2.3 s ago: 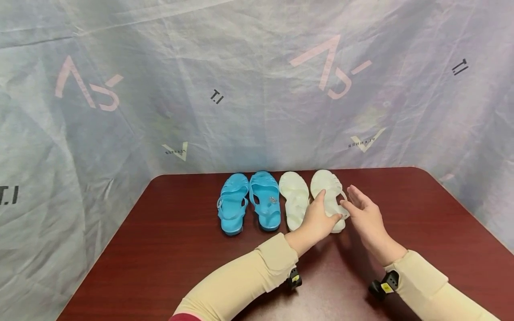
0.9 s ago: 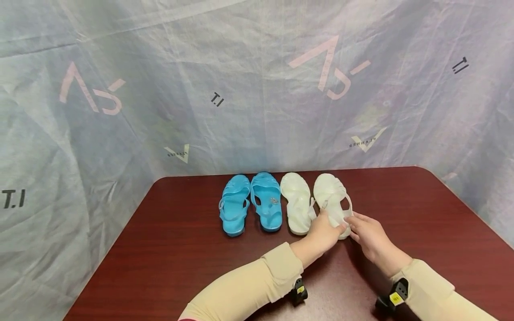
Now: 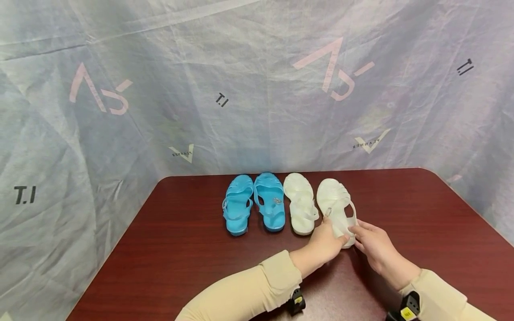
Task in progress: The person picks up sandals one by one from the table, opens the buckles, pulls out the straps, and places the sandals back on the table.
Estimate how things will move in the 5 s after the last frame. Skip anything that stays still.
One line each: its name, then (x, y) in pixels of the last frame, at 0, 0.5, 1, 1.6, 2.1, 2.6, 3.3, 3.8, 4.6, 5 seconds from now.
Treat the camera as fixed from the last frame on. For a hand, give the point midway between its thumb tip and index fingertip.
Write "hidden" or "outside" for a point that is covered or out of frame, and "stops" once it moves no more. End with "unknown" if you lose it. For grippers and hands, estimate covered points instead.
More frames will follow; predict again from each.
white sandal: (337, 210) (337, 212) (337, 214) (338, 217) (340, 222) (342, 227) stops
left hand: (338, 226) (338, 228) (339, 230) (340, 235) (342, 241) (343, 247) (335, 244) stops
right hand: (352, 223) (352, 225) (351, 228) (352, 232) (354, 238) (359, 245) (357, 206) (338, 202) (334, 229) (339, 232)

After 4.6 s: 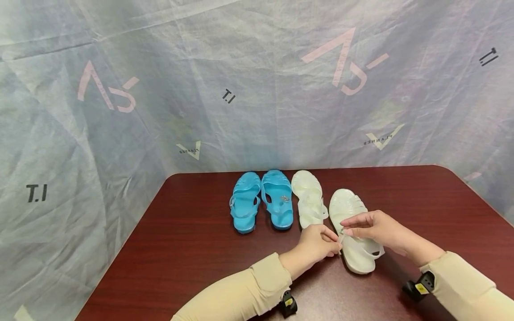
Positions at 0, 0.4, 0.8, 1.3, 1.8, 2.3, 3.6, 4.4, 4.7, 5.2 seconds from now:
left hand: (341, 245) (343, 244) (344, 242) (344, 242) (344, 241) (343, 242) (345, 232) stops

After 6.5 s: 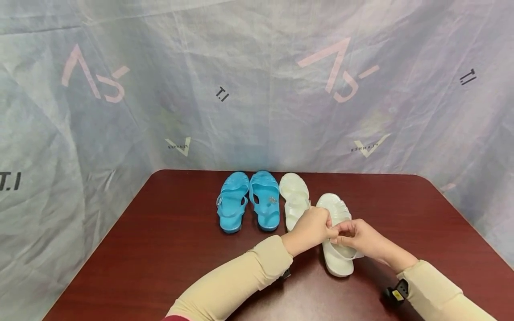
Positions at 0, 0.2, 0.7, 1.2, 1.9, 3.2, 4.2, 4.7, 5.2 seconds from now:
right hand: (332, 241) (332, 242) (333, 239) (334, 240) (336, 236) (340, 236) (343, 240) (344, 241) (365, 231)

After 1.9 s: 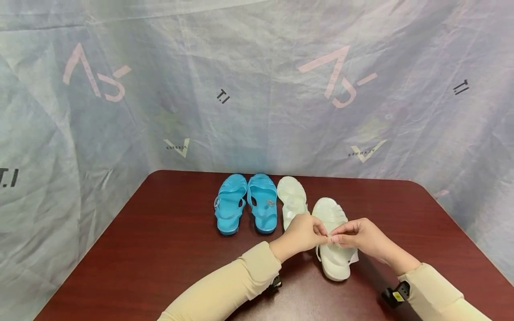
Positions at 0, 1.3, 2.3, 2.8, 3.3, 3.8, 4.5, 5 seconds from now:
left hand: (329, 240) (327, 241) (327, 240) (322, 241) (321, 240) (320, 249) (326, 257) (327, 257)
right hand: (333, 239) (337, 239) (340, 242) (341, 244) (361, 234) (373, 220) (356, 237) (350, 252)

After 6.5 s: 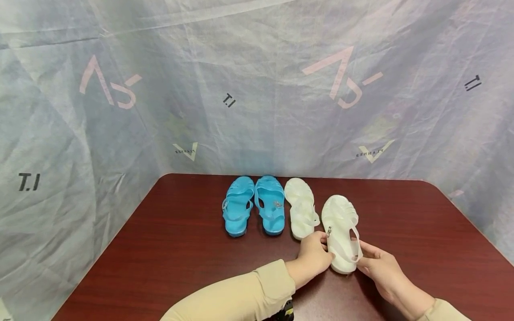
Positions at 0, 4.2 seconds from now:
white sandal: (341, 233) (337, 209)
left hand: (334, 247) (329, 221)
right hand: (354, 250) (350, 225)

